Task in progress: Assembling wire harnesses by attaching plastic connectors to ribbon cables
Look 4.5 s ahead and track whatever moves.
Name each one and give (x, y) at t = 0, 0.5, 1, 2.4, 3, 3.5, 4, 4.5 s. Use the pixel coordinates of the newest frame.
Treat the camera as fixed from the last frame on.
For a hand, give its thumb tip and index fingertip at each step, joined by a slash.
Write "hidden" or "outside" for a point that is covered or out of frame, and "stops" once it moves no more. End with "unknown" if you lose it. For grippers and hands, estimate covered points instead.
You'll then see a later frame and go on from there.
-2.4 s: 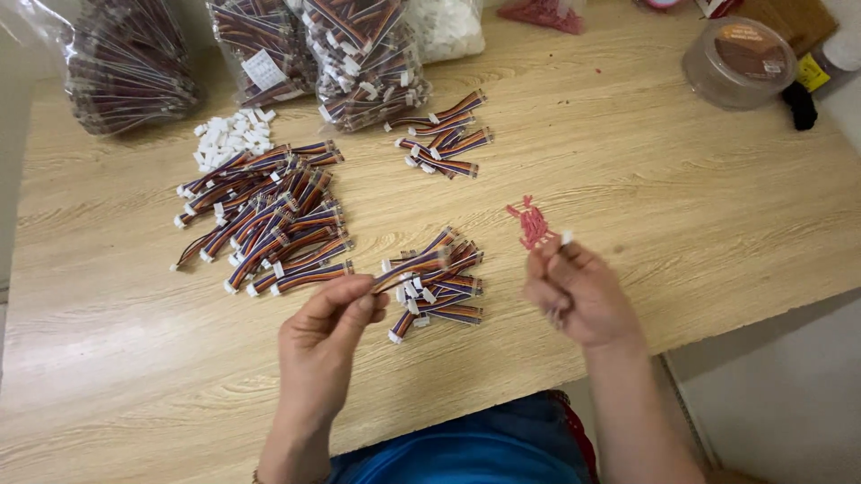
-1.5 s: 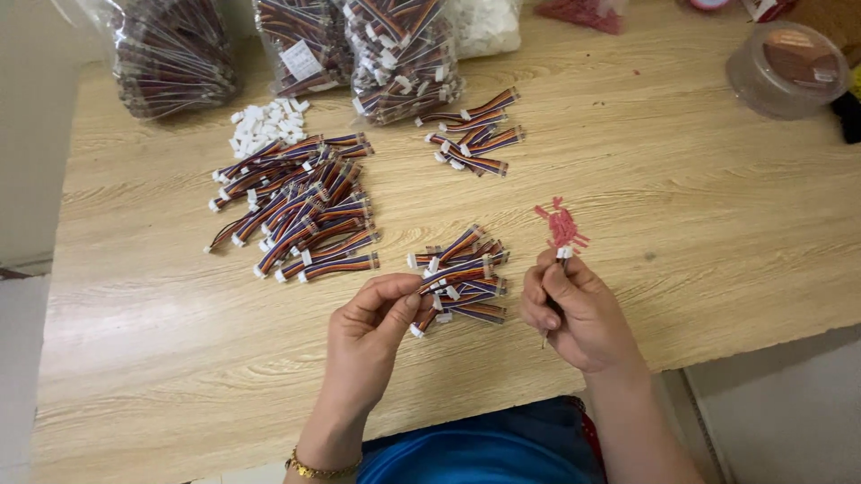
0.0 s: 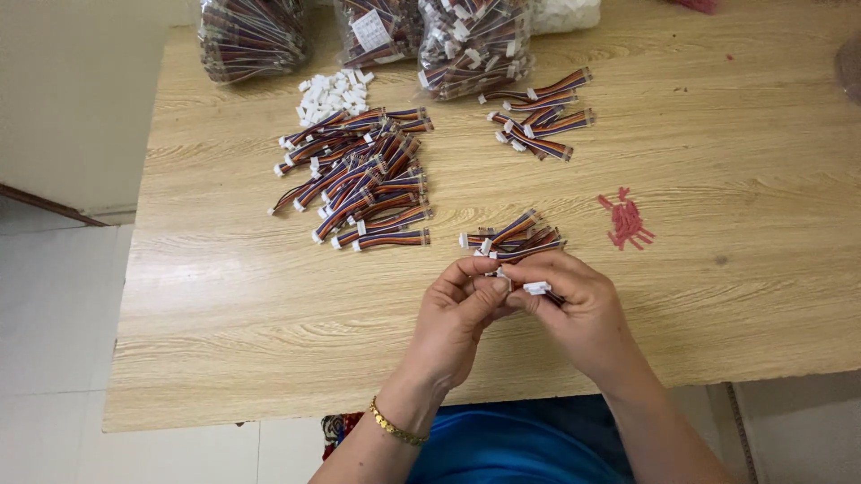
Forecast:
ribbon cable with white connector: (552, 294) (567, 284) (531, 292) (549, 270) (635, 266) (672, 251) (656, 243) (661, 234)
ribbon cable with white connector: (522, 255) (530, 261) (536, 273) (523, 252) (520, 262) stops
ribbon cable with white connector: (391, 239) (391, 239) (391, 239) (391, 239) (391, 239) (388, 230) (460, 252) (472, 255)
left hand: (504, 283)/(497, 266) (484, 274)/(486, 257) (494, 286)/(498, 269) (483, 258)/(486, 244) (371, 247)/(371, 222) (347, 236)/(347, 227) (427, 264)/(430, 246) (437, 275)/(432, 249)
right hand: (505, 294)/(503, 268) (558, 289)/(545, 264) (532, 288)/(535, 292) (549, 268)/(544, 266) (606, 272)/(619, 264) (649, 254)/(654, 253) (631, 245)/(649, 251) (638, 231)/(649, 252)

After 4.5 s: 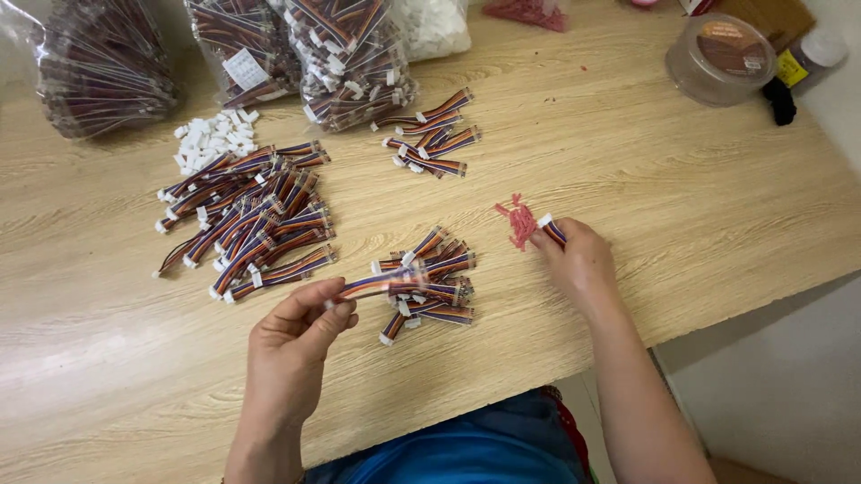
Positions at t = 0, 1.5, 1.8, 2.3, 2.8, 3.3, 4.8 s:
ribbon cable with white connector: (553, 231) (561, 226) (569, 267) (483, 306) (458, 296) (436, 307) (430, 288)
ribbon cable with white connector: (381, 284) (393, 292) (418, 276) (439, 276) (425, 288) (426, 275) (420, 270)
left hand: (348, 311)/(339, 285) (344, 314)/(352, 293) (380, 306)/(373, 281) (398, 308)/(398, 286) (395, 305)/(394, 283) (405, 305)/(399, 283) (411, 285)/(411, 270)
right hand: (534, 233)/(547, 249) (546, 232)/(552, 240) (548, 275)/(536, 253) (447, 330)/(442, 312) (426, 312)/(427, 284) (405, 317)/(405, 300) (424, 287)/(431, 284)

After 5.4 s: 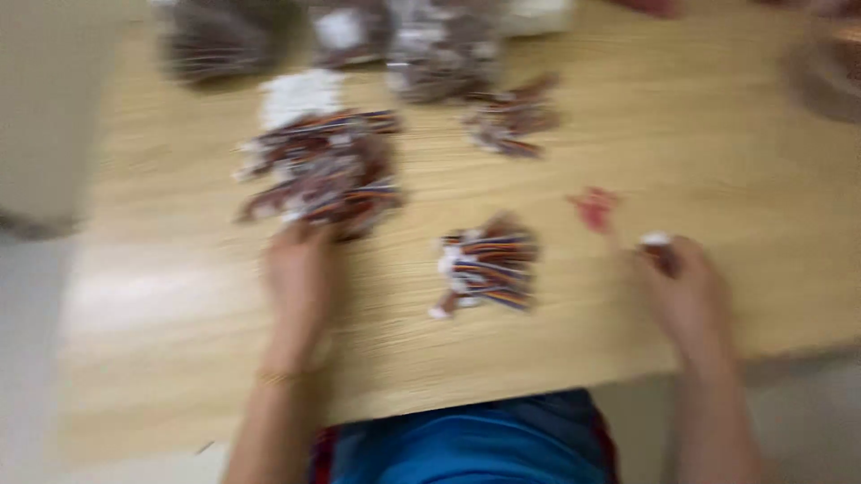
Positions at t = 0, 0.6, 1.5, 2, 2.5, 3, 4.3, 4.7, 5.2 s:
ribbon cable with white connector: (661, 255) (634, 243) (577, 295) (564, 299) (555, 305) (526, 303) (516, 301) (517, 318) (611, 234)
ribbon cable with white connector: hidden (329, 214) (485, 237) (493, 269) (516, 251) (498, 286) (518, 277) (522, 283) (499, 248)
small red plastic clip: hidden hidden (521, 298) (507, 301) (509, 295) (494, 298) hidden hidden hidden
left hand: (329, 228)/(333, 230) (324, 226)/(326, 222) (446, 271)/(453, 235) (452, 269)/(462, 255) (467, 283)/(479, 258) (479, 299)/(471, 256) (491, 305)/(496, 290) (497, 316)/(502, 304) (482, 268)/(486, 249)
right hand: (641, 258)/(645, 249) (619, 250)/(634, 255) (529, 308)/(527, 280) (513, 307)/(520, 294) (512, 310)/(512, 280) (499, 310)/(492, 284) (516, 299)/(523, 295) (511, 311)/(525, 313) (577, 250)/(595, 234)

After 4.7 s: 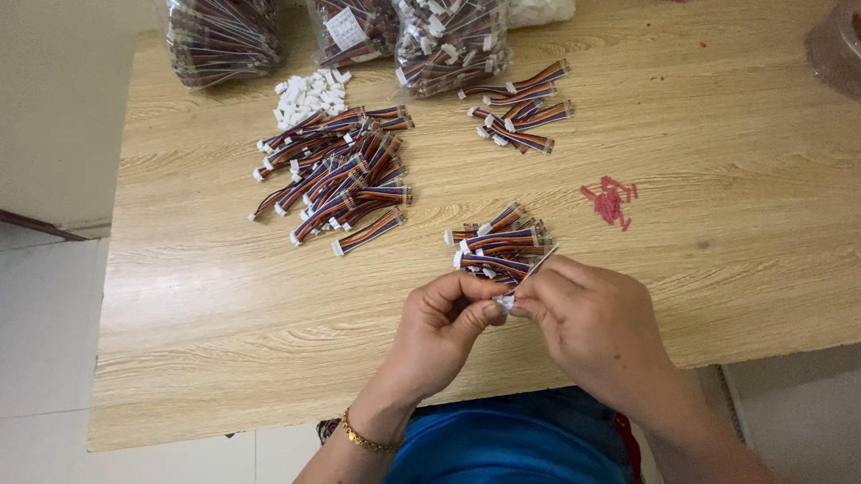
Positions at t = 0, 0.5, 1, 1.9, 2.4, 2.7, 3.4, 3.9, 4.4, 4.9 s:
ribbon cable with white connector: (519, 308) (618, 224) (642, 221) (672, 243) (563, 261) (552, 268) (540, 275) (526, 286) stops
ribbon cable with white connector: (530, 274) (507, 240) (506, 248) hidden hidden hidden hidden hidden hidden hidden
ribbon cable with white connector: (370, 233) (370, 233) (370, 233) (364, 229) (506, 250) (511, 253) (505, 263) (508, 255) (508, 255) (513, 262)
small red plastic clip: hidden hidden hidden (620, 251) (527, 266) (510, 281) (511, 272) hidden hidden hidden
left hand: (501, 306)/(505, 294) (487, 259)/(491, 240) (346, 257)/(334, 236) (337, 247)/(333, 246) (462, 260)/(462, 250) (476, 268)/(477, 250) (485, 270)/(479, 245) (494, 277)/(486, 254) (494, 279)/(487, 255) (484, 268)/(486, 251)
right hand: (513, 301)/(527, 303) (584, 240)/(603, 224) (621, 232)/(632, 219) (622, 258)/(631, 253) (533, 269)/(526, 263) (514, 286)/(510, 272) (509, 283)/(511, 260) (495, 292)/(494, 265) (492, 295)/(495, 269) (519, 279)/(513, 285)

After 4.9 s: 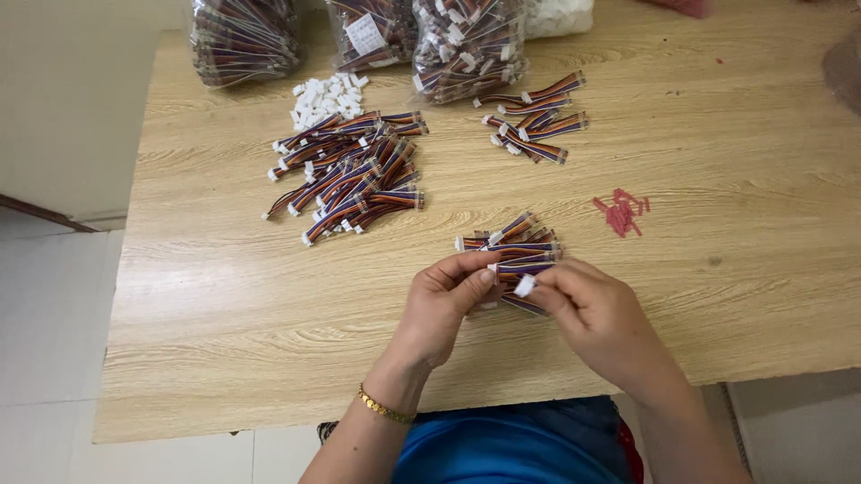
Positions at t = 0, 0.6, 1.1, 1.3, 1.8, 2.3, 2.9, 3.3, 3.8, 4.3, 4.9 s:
ribbon cable with white connector: (535, 289) (529, 308) (586, 255) (651, 260) (701, 249) (652, 217) (666, 260) (638, 267) (576, 291) (539, 292) (547, 294)
ribbon cable with white connector: (525, 269) (542, 281) (518, 259) (518, 259) (518, 259) (518, 259) hidden hidden hidden hidden hidden
ribbon cable with white connector: (338, 221) (338, 221) (338, 221) (336, 219) (333, 215) (387, 218) (506, 246) (522, 259) (523, 259) (514, 268) (520, 268)
small red plastic clip: hidden hidden hidden hidden hidden hidden (617, 245) (593, 263) (530, 284) (510, 282) (513, 282)
left hand: (496, 274)/(498, 257) (511, 303)/(517, 289) (459, 245)/(461, 216) (329, 232)/(324, 198) (315, 241)/(304, 235) (364, 252)/(351, 230) (476, 274)/(469, 249) (489, 278)/(488, 256) (486, 270)/(491, 249) (497, 279)/(490, 256) (506, 284)/(505, 264)
right hand: (532, 286)/(526, 292) (528, 303)/(544, 309) (575, 263)/(578, 253) (619, 265)/(631, 251) (677, 252)/(672, 247) (634, 223)/(655, 235) (626, 258)/(615, 235) (602, 268)/(598, 262) (534, 301)/(532, 271) (519, 295)/(508, 260) (515, 299)/(507, 271)

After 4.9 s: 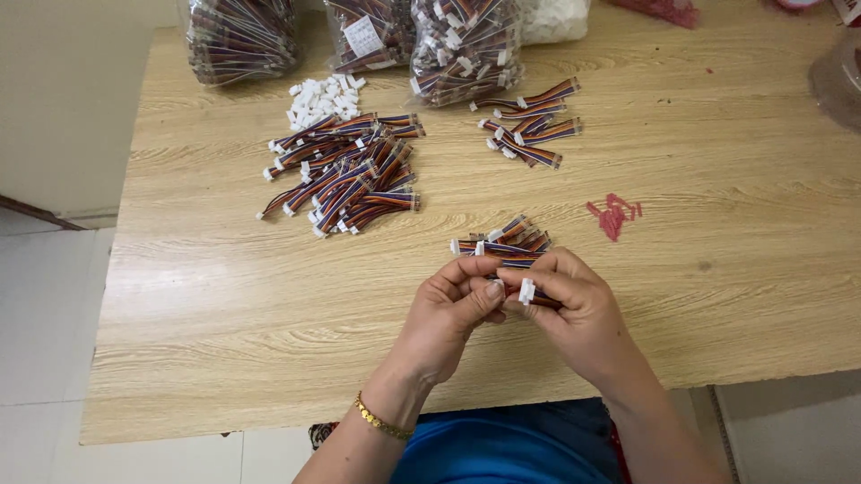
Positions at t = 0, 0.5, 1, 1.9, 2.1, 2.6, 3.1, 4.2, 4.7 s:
ribbon cable with white connector: (514, 270) (520, 281) (515, 280) (519, 281) (518, 281) (549, 263) (525, 283) (517, 285) (524, 289)
left hand: (500, 286)/(499, 265) (501, 284)/(507, 278) (502, 280)/(511, 277) (505, 284)/(511, 273) (508, 285)/(513, 277) (505, 284)/(514, 281) (513, 280)/(522, 277) (509, 286)/(509, 288) (514, 290)/(515, 287)
right hand: (509, 301)/(502, 272) (510, 295)/(505, 262) (515, 299)/(504, 268) (528, 304)/(511, 275) (543, 296)/(507, 269) (543, 301)/(505, 272) (534, 294)/(516, 268) (519, 305)/(508, 263) (525, 303)/(521, 275)

